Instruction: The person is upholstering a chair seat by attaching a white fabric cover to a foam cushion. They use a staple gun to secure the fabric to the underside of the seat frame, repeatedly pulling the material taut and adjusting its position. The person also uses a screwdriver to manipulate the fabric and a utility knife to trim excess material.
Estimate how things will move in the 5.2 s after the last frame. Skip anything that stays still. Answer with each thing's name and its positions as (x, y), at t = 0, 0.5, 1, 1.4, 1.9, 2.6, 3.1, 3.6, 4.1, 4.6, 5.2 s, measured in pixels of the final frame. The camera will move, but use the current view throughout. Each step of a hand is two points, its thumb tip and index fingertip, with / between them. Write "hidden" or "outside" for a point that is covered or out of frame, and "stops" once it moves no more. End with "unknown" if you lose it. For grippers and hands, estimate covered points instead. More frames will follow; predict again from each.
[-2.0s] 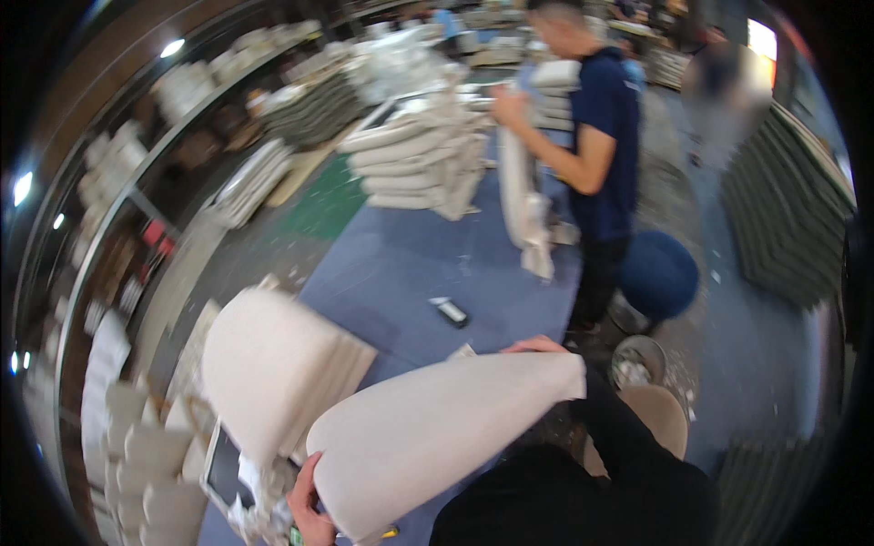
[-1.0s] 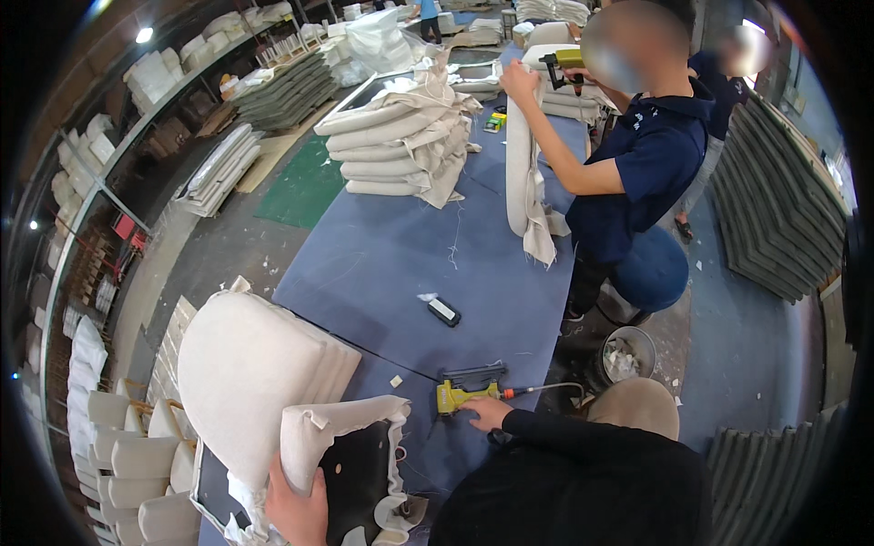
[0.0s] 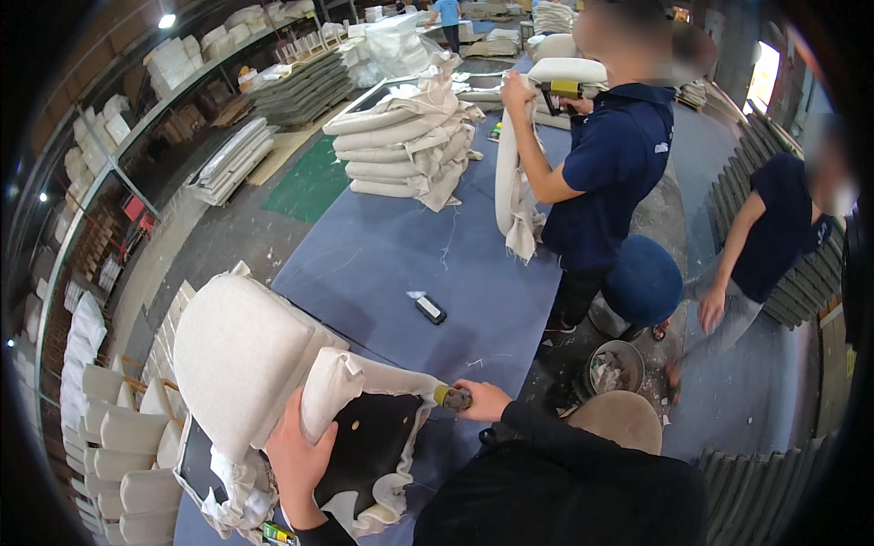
white fabric-covered seat cushion: (362, 437) (382, 425) (373, 428) (372, 423) (360, 423) (343, 427) (340, 429) (351, 423) (356, 417) (343, 424) (341, 428)
yellow pneumatic staple gun: (452, 397) (464, 391) (444, 395) (426, 392) (386, 397) (387, 396) (389, 389) (393, 357) (387, 356) (387, 382) (392, 384)
left hand: (333, 430)/(301, 390) (358, 408)/(326, 364) (342, 415)/(312, 367) (346, 398)/(320, 357) (314, 339)/(314, 345) (334, 334)/(329, 322) (335, 334)/(322, 318) (347, 348)/(334, 307) (351, 354)/(337, 309) (324, 334)/(321, 329) (333, 342)/(327, 316)
right hand: (456, 412)/(452, 390) (460, 408)/(457, 385) (443, 412)/(440, 391) (423, 410)/(420, 380) (386, 418)/(382, 382) (379, 409)/(375, 379) (380, 401)/(369, 370) (387, 375)/(370, 334) (386, 376)/(371, 334) (382, 395)/(374, 363) (389, 402)/(376, 365)

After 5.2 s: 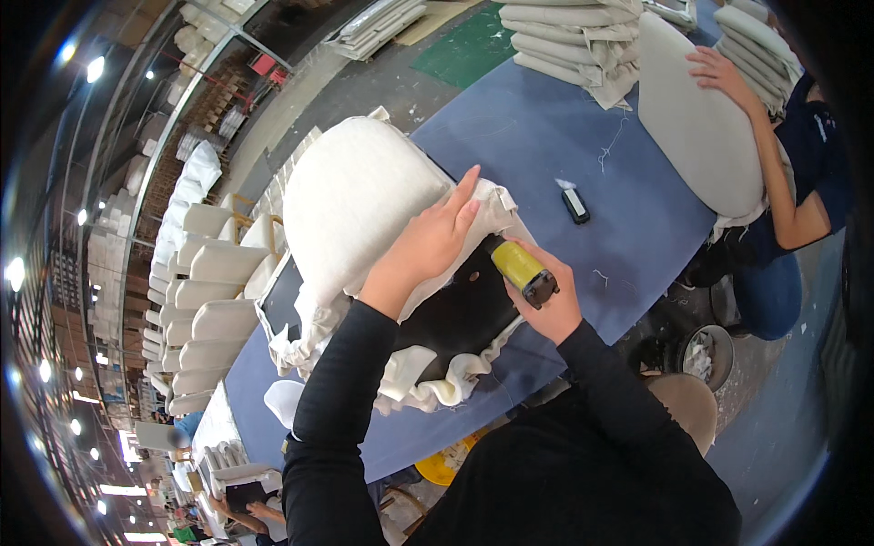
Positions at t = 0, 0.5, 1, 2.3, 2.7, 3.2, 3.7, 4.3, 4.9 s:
white fabric-covered seat cushion: (448, 298) (446, 299) (451, 296) (444, 301) (446, 300) (441, 304) (440, 309) (442, 309) (435, 320)
yellow pneumatic staple gun: (520, 269) (529, 245) (522, 248) (493, 280) (503, 241) (492, 258) (502, 258) (479, 287) (477, 288)
left hand: (472, 203)/(471, 174) (473, 225)/(487, 173) (471, 229)/(489, 174) (452, 228)/(451, 184) (453, 237)/(457, 183) (451, 253)/(461, 187) (440, 251)/(442, 206) (432, 276)/(451, 212) (424, 281)/(428, 234)
right hand: (510, 287)/(512, 242) (511, 261)/(518, 219) (511, 261)/(512, 219) (488, 298)/(482, 259) (493, 259)/(492, 220) (485, 278)/(480, 240) (487, 272)/(490, 240) (477, 305)/(467, 264) (473, 303)/(466, 259)

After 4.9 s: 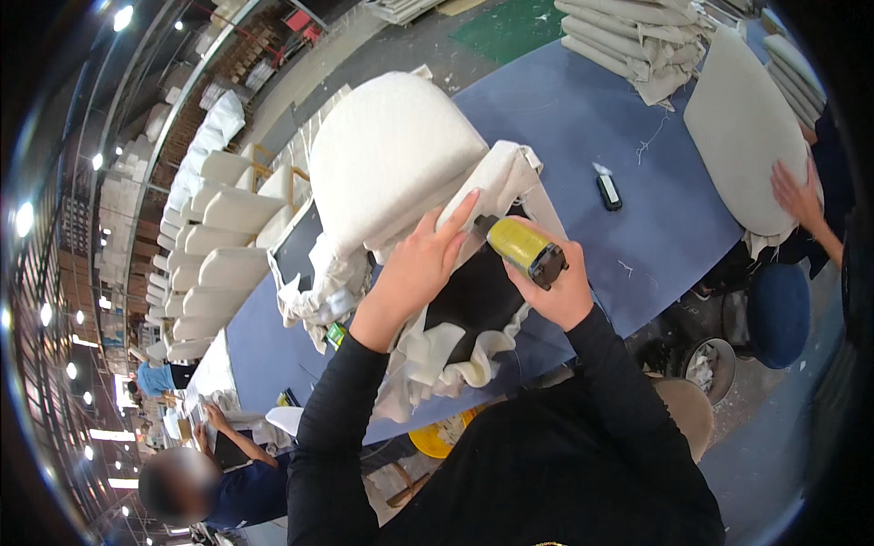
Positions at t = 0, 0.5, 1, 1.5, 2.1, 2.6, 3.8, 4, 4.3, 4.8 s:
white fabric-covered seat cushion: (467, 280) (464, 283) (445, 284) (439, 396) (463, 400) (531, 289) (518, 304) (516, 303) (518, 290) (535, 298)
yellow pneumatic staple gun: (523, 248) (501, 269) (521, 269) (647, 265) (642, 271) (638, 277) stops
yellow-handled screwdriver: hidden hidden hidden (369, 377) (369, 377) (411, 360) (376, 340) stops
left hand: (460, 237)/(472, 190) (451, 256)/(476, 193) (431, 292)/(410, 227) (384, 446)/(363, 412) (377, 414)/(364, 391) (445, 381)/(439, 366) (436, 365)/(459, 358) (436, 377)/(458, 368) (438, 346)/(450, 332) (445, 277)/(461, 250)
right hand: (508, 267)/(508, 220) (496, 288)/(493, 241) (514, 291)/(515, 269) (634, 274)/(641, 240) (548, 304)/(532, 288) (602, 292)/(614, 267) (613, 280)/(620, 279) (612, 283)/(618, 281) (614, 277)/(613, 276) (613, 262)/(593, 269)

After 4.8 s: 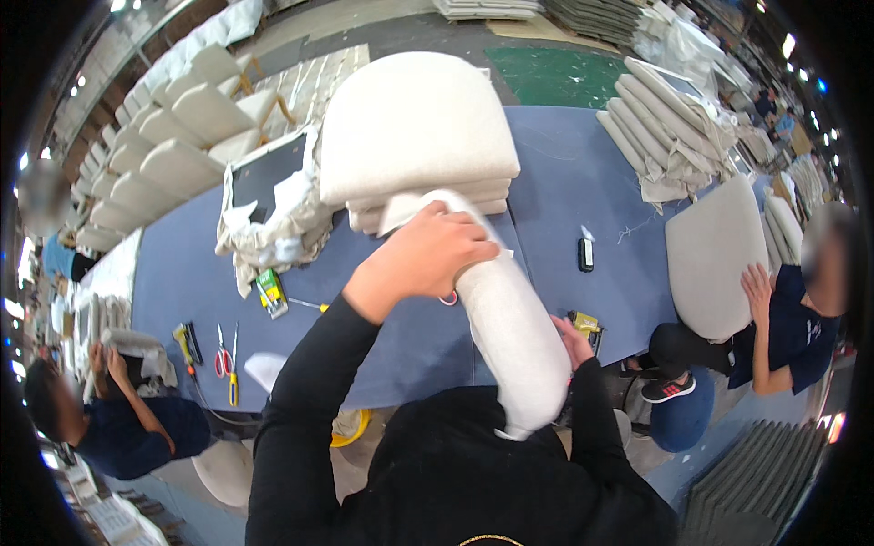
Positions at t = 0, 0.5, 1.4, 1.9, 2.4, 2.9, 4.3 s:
white fabric-covered seat cushion: (503, 321) (415, 306) (410, 325) (414, 329) (421, 325) (399, 312) (411, 313)
yellow pneumatic staple gun: (586, 332) (581, 334) (496, 314) (500, 304) (482, 296) (482, 295) (466, 310)
left hand: (455, 271)/(483, 253) (371, 325)/(354, 283) (431, 229)/(423, 227) (434, 257)/(449, 208) (415, 273)/(449, 212) (400, 236)/(398, 223) (402, 293)/(440, 223)
right hand: (569, 315)/(545, 314) (569, 339)/(587, 319) (479, 329)/(486, 285) (477, 320)/(487, 276) (465, 315)/(473, 265) (462, 307)/(469, 264) (451, 336)/(452, 279)

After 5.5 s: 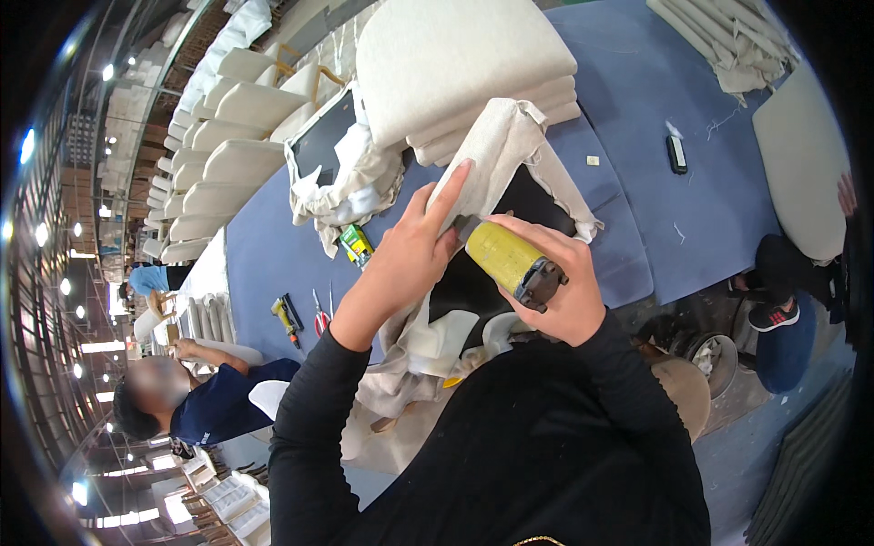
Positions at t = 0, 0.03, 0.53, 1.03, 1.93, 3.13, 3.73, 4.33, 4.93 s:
white fabric-covered seat cushion: (478, 246) (479, 244) (489, 235) (500, 314) (547, 244) (556, 239) (567, 241) (555, 240) (564, 236)
yellow pneumatic staple gun: (512, 261) (513, 259) (498, 275) (682, 243) (664, 240) stops
left hand: (447, 238)/(464, 164) (446, 239)/(465, 164) (444, 256)/(463, 165) (408, 392)/(389, 344) (447, 295)/(447, 279) (463, 269)/(471, 267) (448, 240)/(466, 241) (462, 249)/(476, 245) (474, 289)/(480, 289)
right hand: (506, 287)/(492, 216) (506, 287)/(493, 216) (496, 303)/(483, 237) (667, 256)/(677, 227) (660, 273)/(660, 233) (636, 253)/(654, 206) (596, 239)/(633, 188) (599, 226)/(630, 173) (651, 205)/(659, 201)

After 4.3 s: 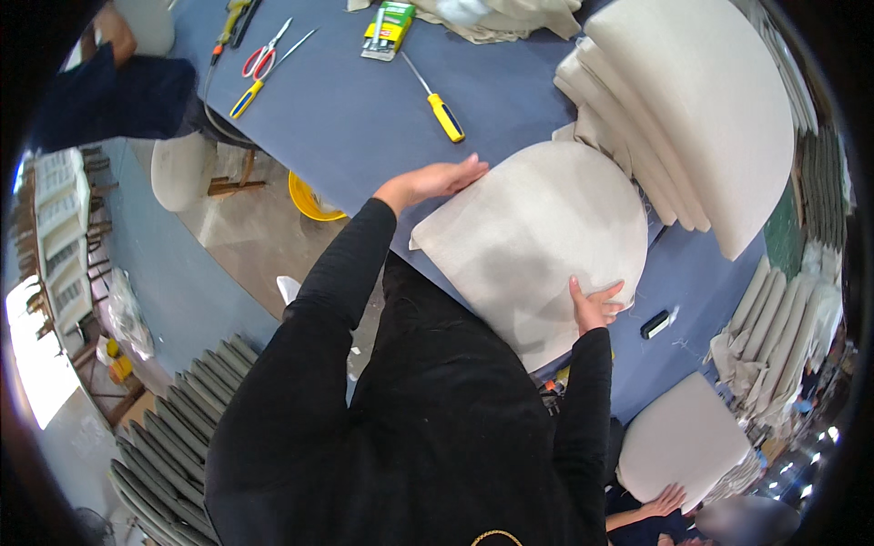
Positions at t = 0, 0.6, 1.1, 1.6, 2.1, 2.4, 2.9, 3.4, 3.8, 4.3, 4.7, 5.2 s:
white fabric-covered seat cushion: (538, 248) (544, 252) (552, 266) (549, 269) (537, 243) (543, 245) (596, 328) (645, 365) (616, 310) (612, 340) (600, 294) (625, 337)
yellow pneumatic staple gun: (565, 371) (565, 371) (565, 371) (565, 371) (565, 371) (565, 371) (565, 371) (584, 359) (598, 350) (590, 349) (594, 367) (599, 364)
left hand: (481, 164)/(486, 166) (438, 194)/(439, 194) (394, 210)/(404, 208) (393, 211)/(400, 209) (513, 96)/(516, 60) (514, 140)/(514, 136) (624, 278)/(669, 286) (695, 306)/(727, 305) (531, 288)/(528, 244) (641, 311)/(621, 271) (658, 246)/(628, 236) (631, 305)/(691, 287)
right hand: (567, 278)/(623, 284) (606, 319)/(607, 316) (618, 351)/(634, 327) (605, 352)/(633, 326) (554, 279)/(597, 276) (553, 288)/(597, 277) (507, 386)/(560, 382) (586, 410)/(606, 411) (605, 338)/(623, 338) (576, 355)/(602, 361) (573, 385)/(628, 376) (581, 376)/(636, 369)

